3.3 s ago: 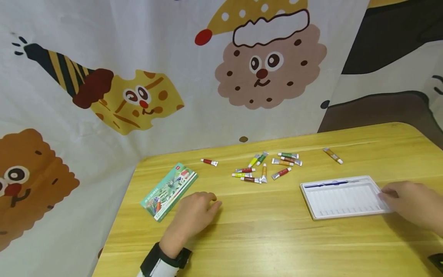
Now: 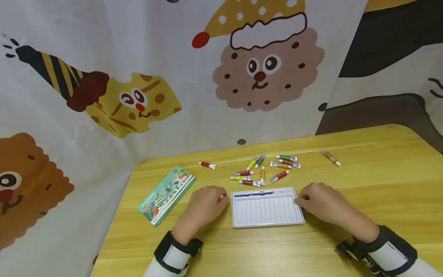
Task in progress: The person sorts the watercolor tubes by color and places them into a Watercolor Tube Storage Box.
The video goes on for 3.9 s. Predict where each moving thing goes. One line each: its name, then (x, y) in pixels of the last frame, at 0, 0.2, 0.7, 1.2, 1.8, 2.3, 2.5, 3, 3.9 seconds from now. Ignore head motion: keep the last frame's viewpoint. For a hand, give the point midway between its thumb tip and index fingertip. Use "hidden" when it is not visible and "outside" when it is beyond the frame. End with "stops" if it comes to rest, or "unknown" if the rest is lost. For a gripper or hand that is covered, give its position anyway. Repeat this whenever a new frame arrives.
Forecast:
red paint tube: (207, 165) (207, 165) (207, 165) (211, 169) (212, 178) (221, 195) (226, 200) (237, 211) (240, 216)
left hand: (230, 200) (219, 177) (214, 163) (211, 172) (216, 176) (226, 189) (230, 195) (240, 207) (241, 213)

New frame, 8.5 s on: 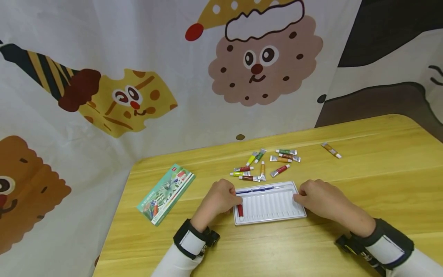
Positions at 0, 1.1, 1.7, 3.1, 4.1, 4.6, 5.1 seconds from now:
red paint tube: (244, 168) (244, 168) (244, 168) (239, 168) (239, 195) (244, 210) (245, 211)
left hand: (240, 203) (237, 190) (246, 166) (239, 172) (241, 196) (245, 211) (248, 212)

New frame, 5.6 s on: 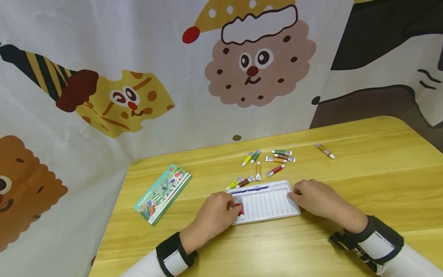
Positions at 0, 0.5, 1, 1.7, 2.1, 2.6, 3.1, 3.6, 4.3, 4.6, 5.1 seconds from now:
red paint tube: (276, 170) (276, 170) (276, 170) (276, 170) (276, 170) (276, 170) (275, 171) (268, 166) (257, 175) (254, 180) (242, 192)
left hand: (240, 211) (240, 217) (240, 216) (240, 211) (239, 210) (233, 202) (229, 201) (239, 182) (258, 181) (256, 179) (246, 190)
right hand: (296, 201) (296, 201) (296, 201) (296, 201) (297, 201) (291, 177) (283, 173) (276, 172) (266, 184) (260, 188) (284, 188)

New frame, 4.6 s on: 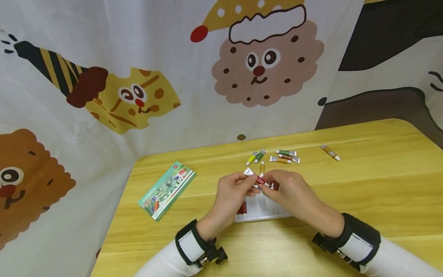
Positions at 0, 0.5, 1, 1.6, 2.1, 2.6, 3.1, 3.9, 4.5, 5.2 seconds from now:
red paint tube: (258, 179) (245, 191) (246, 204) (249, 207) stops
left hand: (260, 179) (249, 189) (250, 204) (248, 208) (249, 210) (250, 211) (253, 212) (247, 208) (241, 185) (242, 184)
right hand: (264, 187) (288, 188) (301, 199) stops

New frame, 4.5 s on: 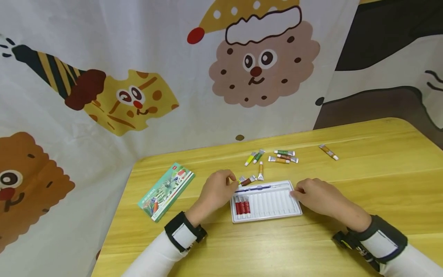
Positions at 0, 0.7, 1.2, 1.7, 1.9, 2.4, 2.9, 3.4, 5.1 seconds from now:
yellow paint tube: (240, 181) (239, 181) (240, 181) (232, 174) (229, 175) (241, 191) (250, 203) (252, 206) (254, 209)
left hand: (240, 185) (240, 184) (239, 186) (235, 179) (234, 175) (244, 188) (251, 201) (253, 205) (254, 213)

